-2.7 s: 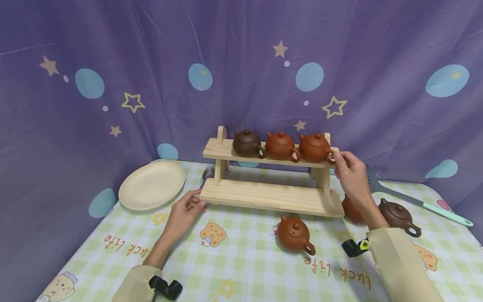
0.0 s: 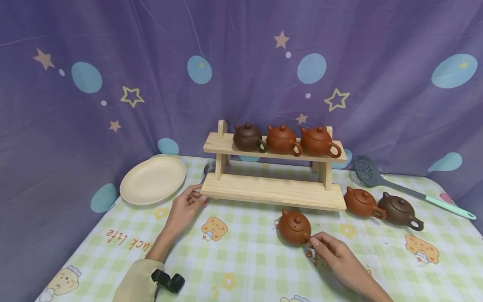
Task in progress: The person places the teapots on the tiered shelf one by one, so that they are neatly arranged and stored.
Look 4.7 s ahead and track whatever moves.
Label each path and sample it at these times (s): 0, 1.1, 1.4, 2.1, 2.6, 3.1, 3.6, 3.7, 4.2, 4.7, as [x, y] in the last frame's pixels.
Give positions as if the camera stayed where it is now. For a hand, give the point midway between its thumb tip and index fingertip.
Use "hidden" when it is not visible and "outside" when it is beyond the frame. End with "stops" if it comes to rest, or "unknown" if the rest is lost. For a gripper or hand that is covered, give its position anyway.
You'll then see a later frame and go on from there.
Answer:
reddish-brown clay teapot: [294, 227] [297, 228] [298, 228] [291, 225] [283, 213] [272, 204] [260, 198] [258, 196] [250, 190] [247, 187]
right hand: [303, 241] [307, 238] [309, 237] [307, 230] [301, 219] [289, 211] [275, 204] [273, 203] [263, 198] [257, 195]

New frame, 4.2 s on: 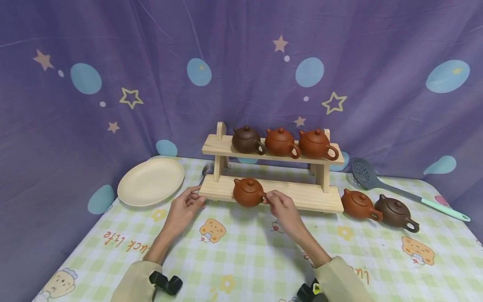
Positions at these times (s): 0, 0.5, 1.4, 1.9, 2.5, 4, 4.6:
right hand: [261, 199] [256, 196] [249, 193] [250, 191] [263, 193] [351, 213] [378, 213]

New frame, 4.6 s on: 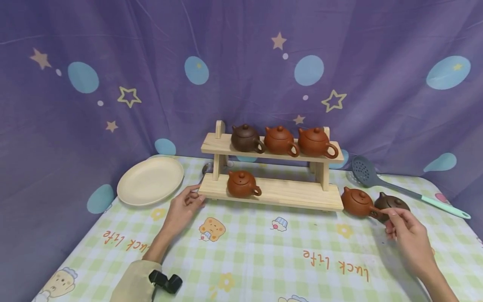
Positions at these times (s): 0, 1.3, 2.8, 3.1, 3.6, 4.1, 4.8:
reddish-brown clay teapot: [358, 202] [358, 203] [360, 205] [360, 208] [365, 203] [356, 201] [326, 199]
right hand: [378, 211] [368, 211] [373, 214] [375, 216] [379, 215] [373, 211] [343, 206]

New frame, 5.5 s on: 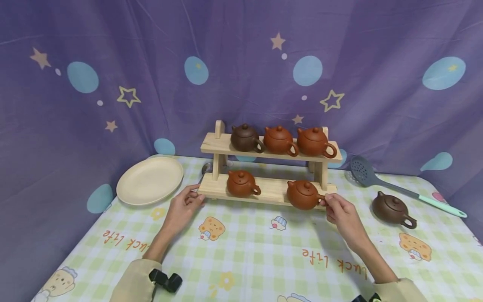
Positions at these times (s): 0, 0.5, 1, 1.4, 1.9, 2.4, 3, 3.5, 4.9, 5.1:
reddish-brown clay teapot: [303, 195] [291, 191] [283, 189] [279, 187] stops
right hand: [318, 199] [304, 196] [295, 195] [289, 194] [286, 194] [291, 193] [313, 196] [344, 202] [415, 218] [413, 220]

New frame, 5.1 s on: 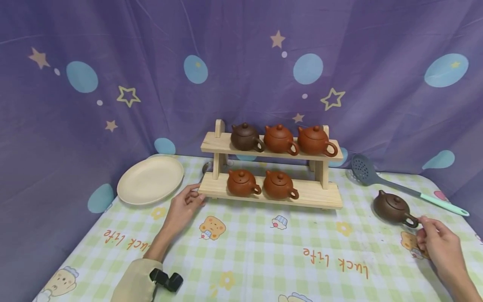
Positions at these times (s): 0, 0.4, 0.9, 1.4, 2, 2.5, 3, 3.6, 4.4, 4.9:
dark brown clay teapot: [392, 207] [393, 208] [392, 208] [394, 210] [383, 209] [376, 205] [368, 202] [358, 199] [340, 197] [327, 193]
right hand: [414, 219] [404, 222] [406, 221] [408, 221] [397, 220] [391, 218] [384, 214] [373, 210] [355, 206] [342, 202]

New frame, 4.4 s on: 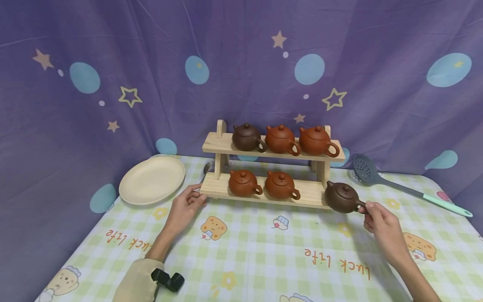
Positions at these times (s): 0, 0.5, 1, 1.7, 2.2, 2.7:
dark brown clay teapot: [342, 197] [329, 194] [320, 191] stops
right hand: [357, 207] [344, 203] [333, 199] [329, 197] [331, 197] [334, 198]

